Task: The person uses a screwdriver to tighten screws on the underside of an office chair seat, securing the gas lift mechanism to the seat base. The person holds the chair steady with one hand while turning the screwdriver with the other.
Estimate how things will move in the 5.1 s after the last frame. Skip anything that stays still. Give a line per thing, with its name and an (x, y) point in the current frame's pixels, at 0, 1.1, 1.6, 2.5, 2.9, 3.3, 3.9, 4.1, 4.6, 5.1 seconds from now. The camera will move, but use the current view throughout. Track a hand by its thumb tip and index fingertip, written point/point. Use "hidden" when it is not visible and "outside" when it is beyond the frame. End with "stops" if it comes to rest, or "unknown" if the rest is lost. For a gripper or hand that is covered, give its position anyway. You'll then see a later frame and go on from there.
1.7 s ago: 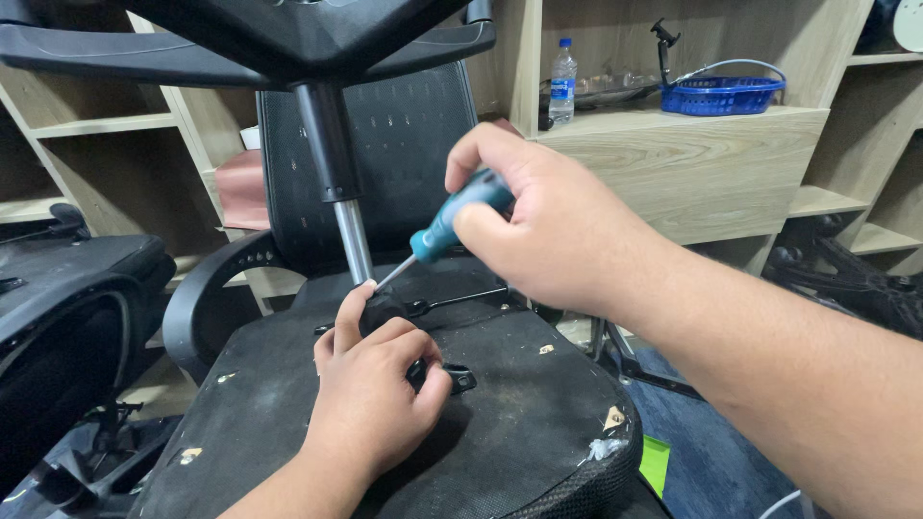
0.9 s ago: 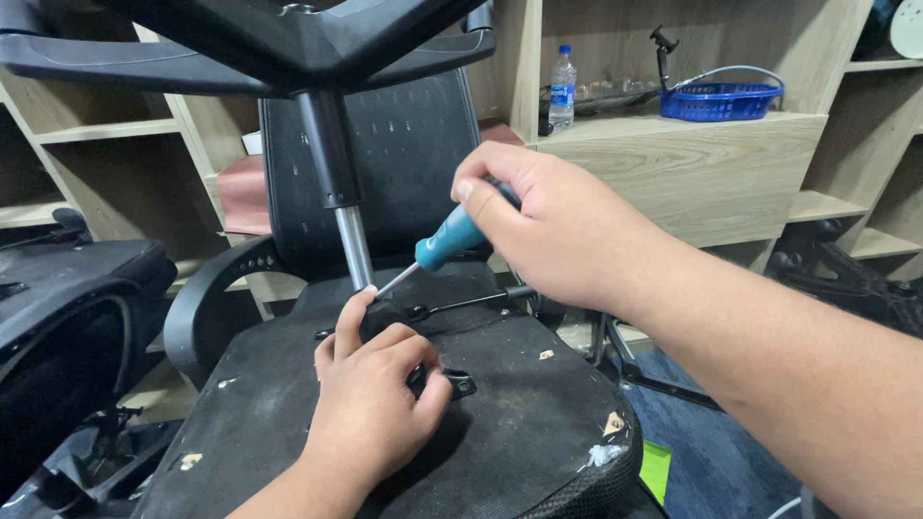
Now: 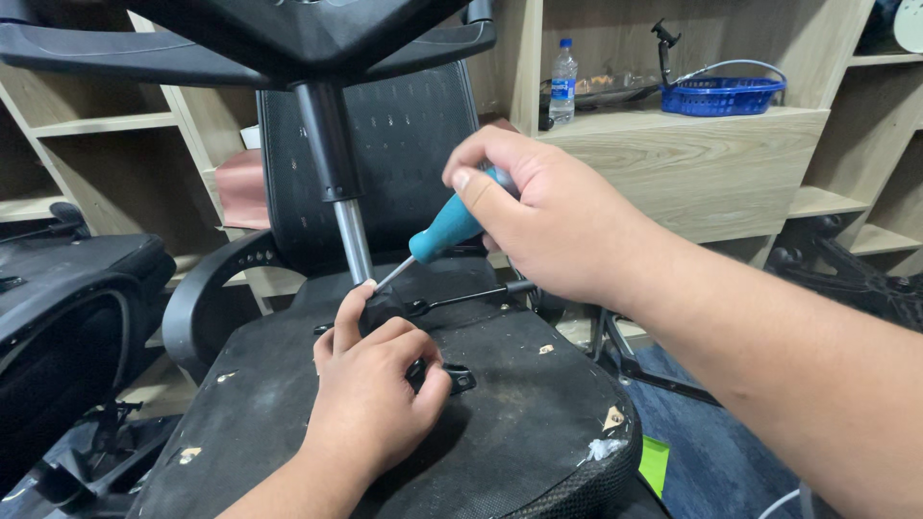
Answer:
right hand: (452, 181)/(446, 186) (456, 167)/(456, 189) (459, 187)/(467, 201) (449, 197)/(452, 191) (448, 182)/(445, 194) (443, 195)/(438, 174) (454, 190)/(450, 189) (449, 193)/(435, 166) (462, 197)/(470, 202) (453, 182)/(452, 186)

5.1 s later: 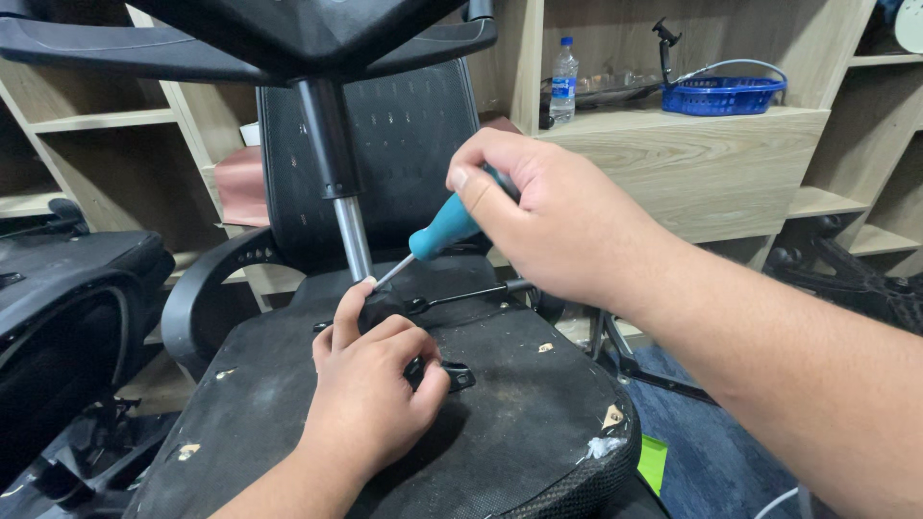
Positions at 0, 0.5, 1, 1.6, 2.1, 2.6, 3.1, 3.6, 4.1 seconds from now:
right hand: (455, 180)/(453, 184) (467, 211)/(456, 184) (466, 204)/(449, 184) (458, 184)/(457, 198) (467, 206)/(455, 180) (467, 218)/(456, 180) (459, 206)/(458, 194) (456, 194)/(461, 202) (456, 203)/(450, 194)

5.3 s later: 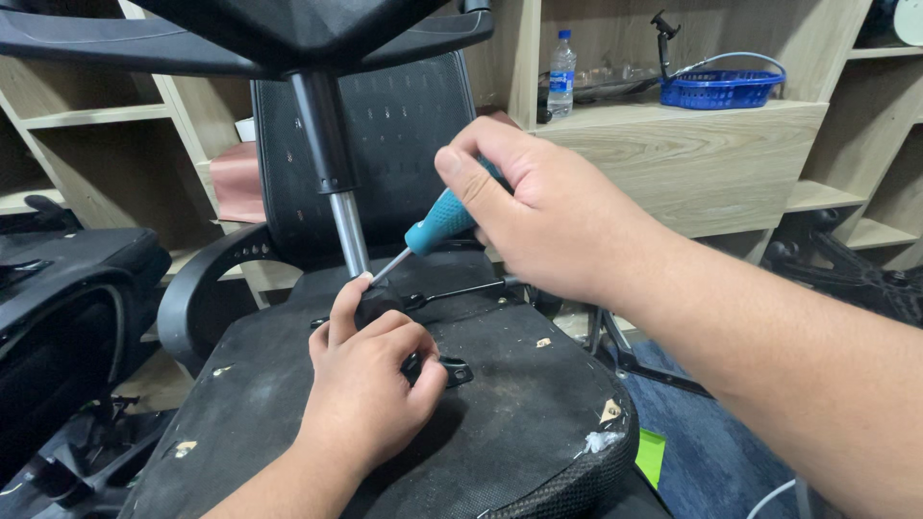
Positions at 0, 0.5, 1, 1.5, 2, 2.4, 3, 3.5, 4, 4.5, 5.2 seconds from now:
teal and gray screwdriver: (436, 225) (432, 231) (434, 228) (481, 158) (538, 214) (531, 252) (539, 240) (566, 249) (576, 257) (625, 277) (628, 270)
left hand: (433, 366)/(429, 359) (433, 369)/(429, 360) (433, 369)/(431, 358) (399, 326)/(389, 287) (401, 343)/(344, 281) (408, 344)/(360, 285) (405, 344)/(360, 290) (402, 348)/(357, 272) (409, 350)/(369, 277) (419, 341)/(385, 279) (411, 332)/(369, 273)
right hand: (442, 172)/(446, 184) (445, 178)/(458, 199) (448, 194)/(460, 201) (526, 127)/(535, 94) (562, 147)/(574, 140) (537, 193)/(537, 196) (522, 206)/(542, 189) (538, 204)/(547, 196) (548, 202)/(549, 201) (615, 217)/(604, 228) (643, 222)/(630, 226)

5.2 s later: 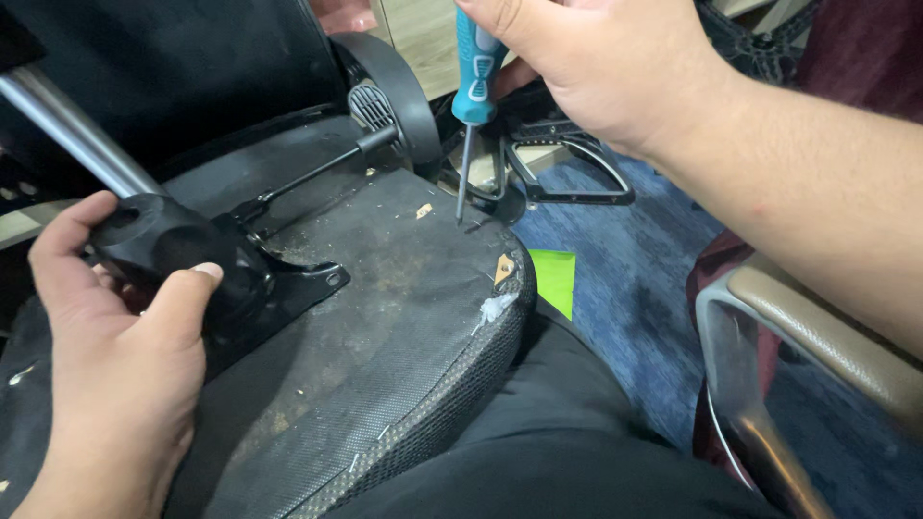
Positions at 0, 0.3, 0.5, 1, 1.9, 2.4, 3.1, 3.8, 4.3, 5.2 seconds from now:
teal and gray screwdriver: (475, 89) (430, 102) (380, 119) (369, 137) (379, 139) (386, 136) (394, 140) (482, 98) (502, 81) (528, 36)
small metal screw: hidden hidden (131, 320) hidden hidden (94, 327) hidden hidden (456, 256) (503, 246)
left hand: (211, 265)/(100, 197) (181, 295)/(80, 213) (49, 282)/outside (138, 317)/(118, 309) (156, 329)/(116, 353) (89, 309)/(74, 332) outside (409, 223)/(406, 212) (444, 252)/(448, 229) (505, 258)/(508, 238)
right hand: outside/(464, 15) (419, 10)/(419, 3) (381, 50)/(376, 11) (360, 66)/(367, 34) (375, 72)/(380, 38) (383, 71)/(388, 38) (390, 80)/(395, 34) outside/(471, 11) outside/(500, 16) outside

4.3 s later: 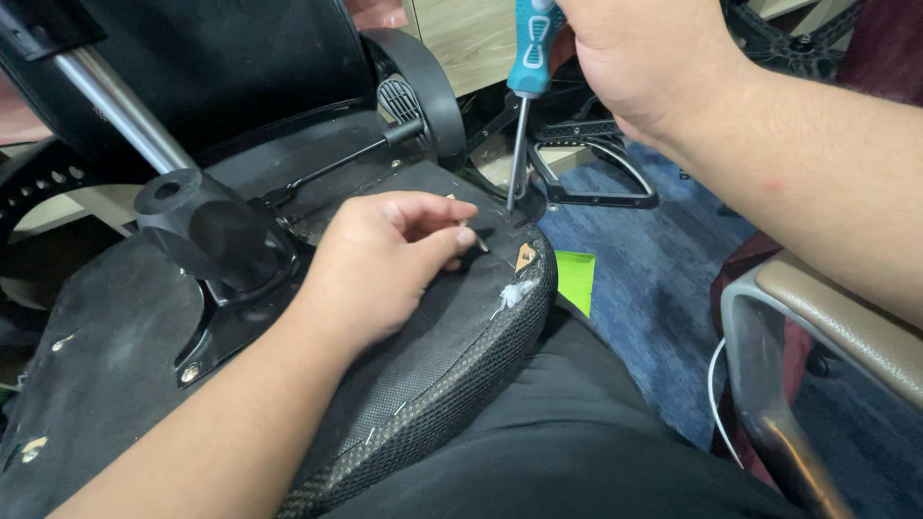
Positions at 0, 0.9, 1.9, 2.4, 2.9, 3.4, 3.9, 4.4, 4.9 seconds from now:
teal and gray screwdriver: (531, 69) (558, 24) (549, 44) (538, 58) (520, 59) (521, 67) stops
small metal screw: (480, 242) (527, 233) stops
left hand: (467, 239)/(472, 217) (528, 246)/(532, 227) (524, 251)/(525, 252) stops
right hand: outside/(531, 4) outside outside outside outside outside outside outside outside

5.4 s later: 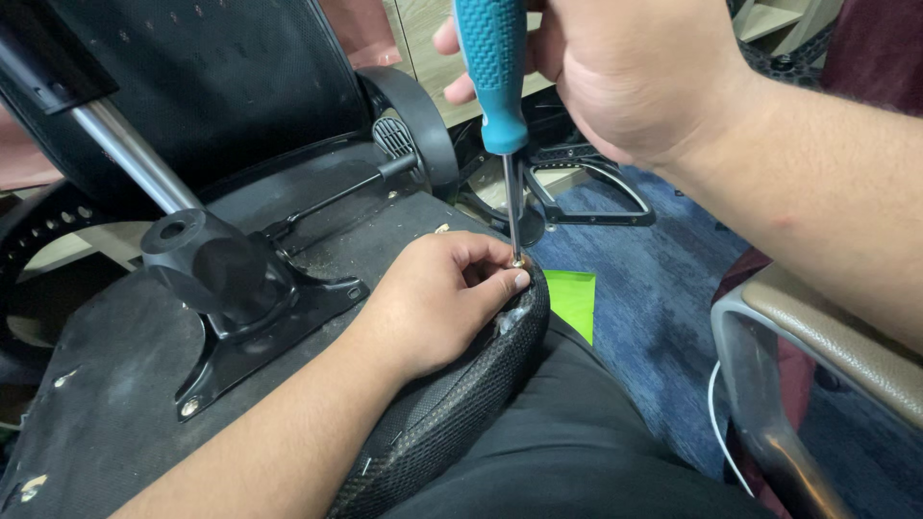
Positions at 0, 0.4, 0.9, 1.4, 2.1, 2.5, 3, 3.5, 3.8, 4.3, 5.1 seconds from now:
right hand: outside/(468, 3) outside/(466, 3) outside outside outside/(454, 18) outside outside/(447, 8) outside/(465, 34) outside outside outside

